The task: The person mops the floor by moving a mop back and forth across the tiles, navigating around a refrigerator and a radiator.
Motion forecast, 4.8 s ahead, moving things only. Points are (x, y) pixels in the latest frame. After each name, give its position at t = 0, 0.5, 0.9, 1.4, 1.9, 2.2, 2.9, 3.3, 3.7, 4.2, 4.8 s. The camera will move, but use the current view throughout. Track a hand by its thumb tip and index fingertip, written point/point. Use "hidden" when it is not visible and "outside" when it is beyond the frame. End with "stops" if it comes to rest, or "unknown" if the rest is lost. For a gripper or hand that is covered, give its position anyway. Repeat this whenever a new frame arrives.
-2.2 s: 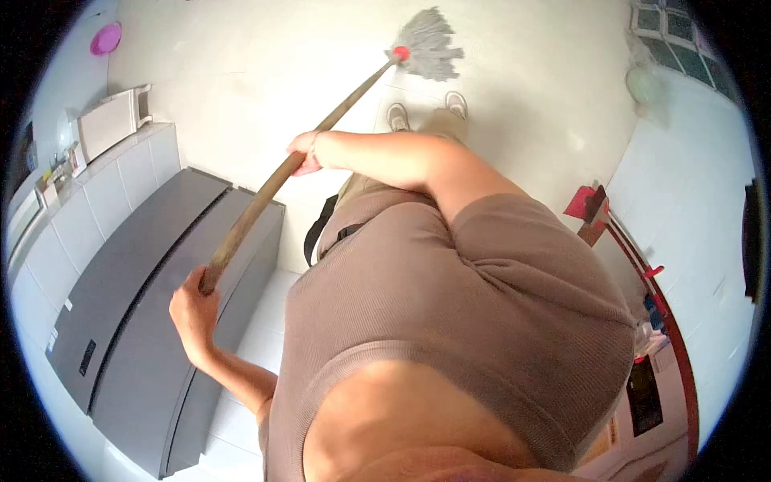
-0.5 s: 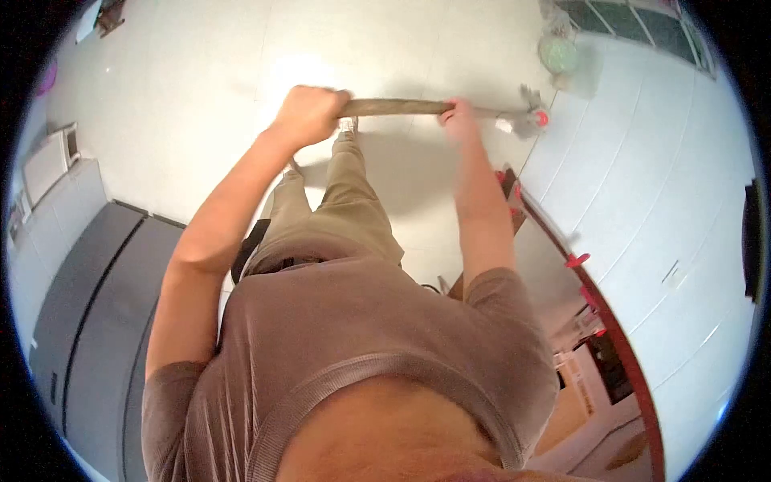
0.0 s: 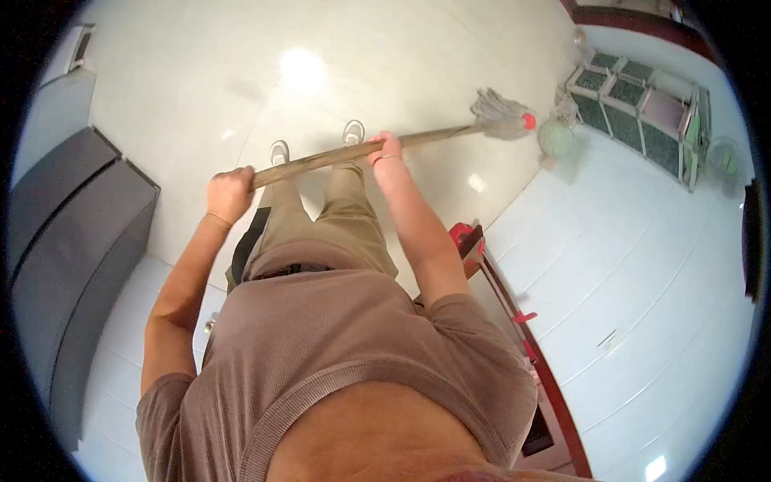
wooden-handled mop with grey strings: (405, 141) (269, 87) (174, 171) (197, 218) (316, 154) (304, 156) (245, 291) (248, 332) (193, 296) (199, 190) (248, 236)
left hand: (248, 178)/(246, 178) (195, 220)/(193, 214) (167, 336)/(159, 324) (146, 376)/(140, 365) (247, 255)/(247, 251) (245, 246)/(249, 240) (292, 384)/(285, 380) (308, 399)/(305, 399) (244, 376)/(239, 376) (214, 314)/(210, 310) (247, 349)/(243, 339)
right hand: (383, 130)/(383, 136) (270, 87)/(272, 91) (179, 180)/(189, 171) (195, 219)/(203, 210) (325, 119)/(329, 122) (317, 112)/(320, 115) (256, 285)/(262, 279) (265, 333)/(267, 327) (204, 295)/(206, 288) (208, 179)/(214, 177) (255, 227)/(261, 227)

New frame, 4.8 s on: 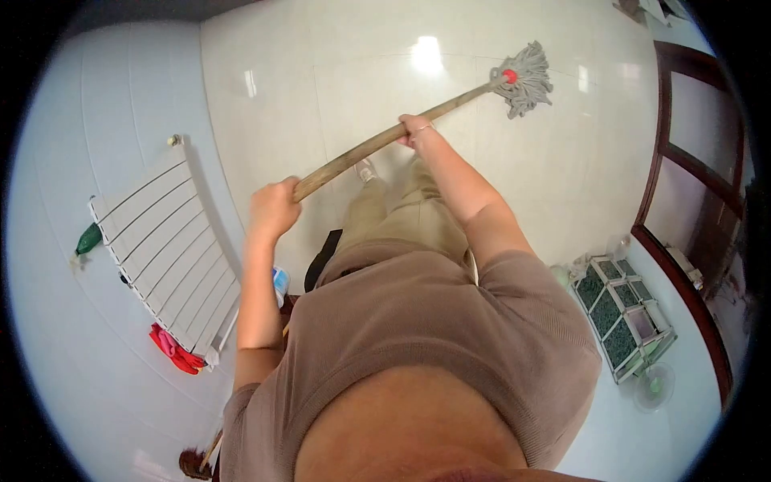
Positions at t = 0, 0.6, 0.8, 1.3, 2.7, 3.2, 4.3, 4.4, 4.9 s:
wooden-handled mop with grey strings: (429, 116) (264, 206) (255, 182) (398, 57) (281, 193) (236, 182) (255, 35) (243, 64) (223, 130)
left hand: (291, 198)/(297, 183) (243, 348)/(235, 339) (228, 325)/(218, 316) (235, 148)/(239, 128) (207, 316)/(207, 304) (224, 307)/(218, 297) (206, 143)/(210, 137) (196, 184)/(200, 178) (235, 249)/(236, 244)
right hand: (398, 114)/(398, 120) (255, 226)/(259, 224) (242, 197)/(247, 195) (355, 53)/(356, 55) (263, 205)/(269, 210) (237, 196)/(242, 194) (275, 50)/(279, 52) (263, 82)/(269, 84) (244, 154)/(251, 152)

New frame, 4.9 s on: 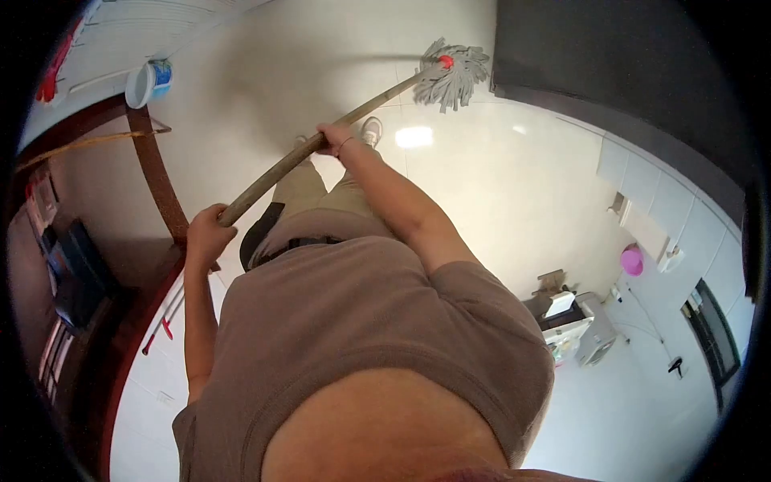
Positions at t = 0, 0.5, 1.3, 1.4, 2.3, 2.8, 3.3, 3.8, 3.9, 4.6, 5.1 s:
wooden-handled mop with grey strings: (348, 119) (356, 92) (221, 138) (228, 117) (360, 4) (239, 37) (146, 154) (134, 137) (137, 121) (289, 25) (202, 72)
left hand: (229, 227)/(227, 209) (240, 193)/(242, 177) (151, 276)/(147, 262) (148, 249)/(145, 235) (272, 35)/(275, 31) (147, 137)/(151, 130) (124, 270)/(122, 261) (93, 266)/(91, 253) (82, 253)/(82, 239) (195, 73)/(203, 67) (128, 146)/(133, 137)
right hand: (314, 122)/(316, 126) (333, 94)/(337, 99) (211, 148)/(214, 149) (224, 125)/(226, 127) (377, 3)/(378, 7) (250, 49)/(254, 52) (158, 168)/(163, 167) (141, 146)/(143, 148) (142, 129)/(145, 132) (326, 11)/(323, 16) (235, 49)/(248, 53)

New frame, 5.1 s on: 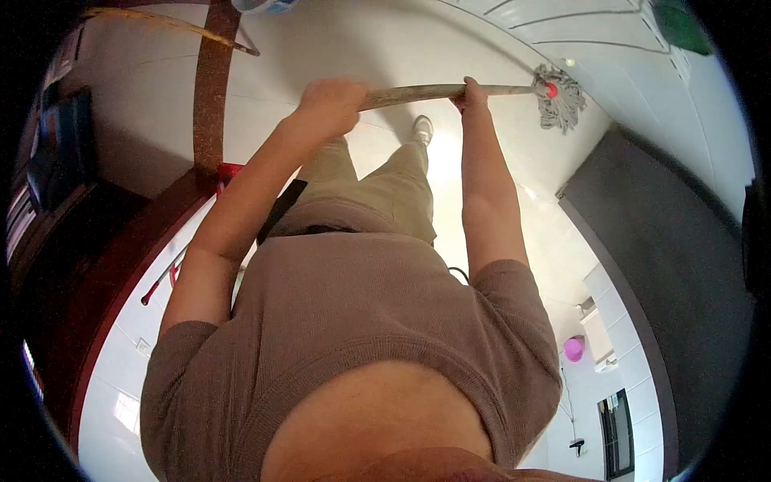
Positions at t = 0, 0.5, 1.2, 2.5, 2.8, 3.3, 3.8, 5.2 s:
wooden-handled mop with grey strings: (458, 90) (260, 78) (227, 114) (423, 185) (355, 157) (185, 157) (191, 141) (383, 223)
left hand: (353, 104)/(362, 96) (158, 203)/(158, 190) (127, 266)/(126, 250) (329, 182)/(342, 172) (205, 166)/(221, 151) (98, 257)/(99, 242) (111, 249)/(107, 235) (265, 212)/(278, 203)
right hand: (465, 73)/(465, 81) (256, 81)/(265, 84) (211, 122)/(217, 122) (433, 165)/(431, 168) (349, 131)/(347, 137) (176, 153)/(179, 160) (180, 135)/(183, 135) (372, 185)/(367, 191)

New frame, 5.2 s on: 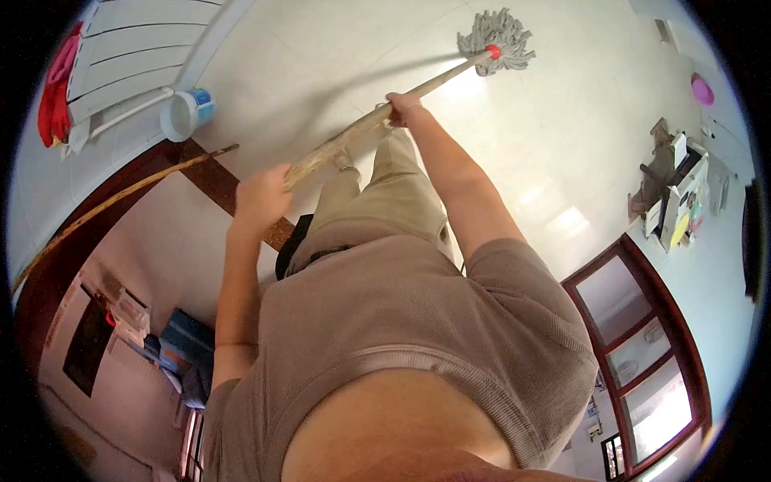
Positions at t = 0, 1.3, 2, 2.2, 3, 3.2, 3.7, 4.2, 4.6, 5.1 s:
wooden-handled mop with grey strings: (416, 93) (315, 93) (530, 71) (495, 96) (254, 193) (251, 195) (421, 165) (515, 219) (447, 214) (283, 205)
left hand: (283, 186)/(287, 167) (250, 242)/(246, 237) (461, 106)/(459, 97) (390, 145)/(391, 130) (153, 332)/(149, 318) (155, 332)/(150, 319) (262, 251)/(272, 230) (454, 222)/(459, 218) (336, 233)/(347, 221) (155, 309)/(156, 294)
right hand: (384, 94)/(389, 103) (293, 100)/(296, 103) (494, 56)/(491, 59) (458, 82)/(456, 87) (220, 191)/(224, 193) (219, 187)/(222, 187) (379, 129)/(377, 130) (496, 185)/(492, 187) (421, 179)/(416, 183) (238, 195)/(242, 199)

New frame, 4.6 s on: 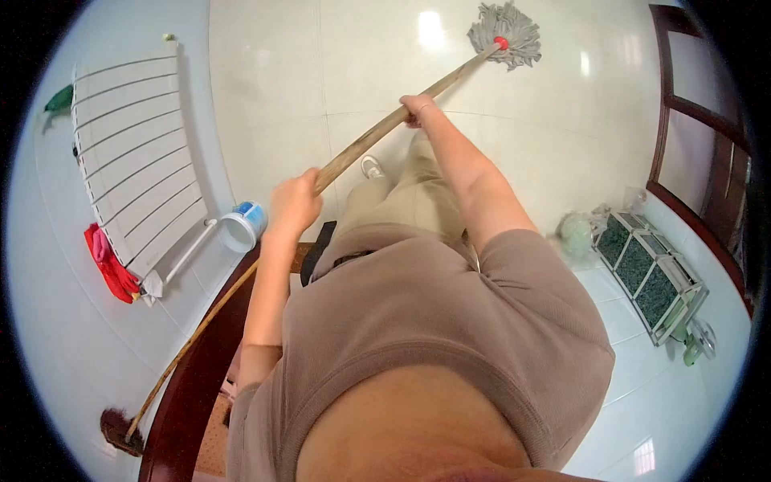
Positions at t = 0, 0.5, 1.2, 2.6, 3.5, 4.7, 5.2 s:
wooden-handled mop with grey strings: (431, 93) (293, 212) (317, 112) (302, 177) outside (445, 48) (326, 57)
left hand: (313, 188)/(316, 172) (231, 358)/(227, 344) (250, 277)/(245, 265) (222, 324)/(219, 312) (344, 39)/(348, 37) (296, 66)/(305, 59) (141, 182)/(147, 157)
right hand: (401, 98)/(404, 106) (274, 238)/(283, 239) (291, 130)/(294, 130) (275, 197)/(281, 201) outside (405, 39)/(405, 45) (282, 67)/(288, 69)

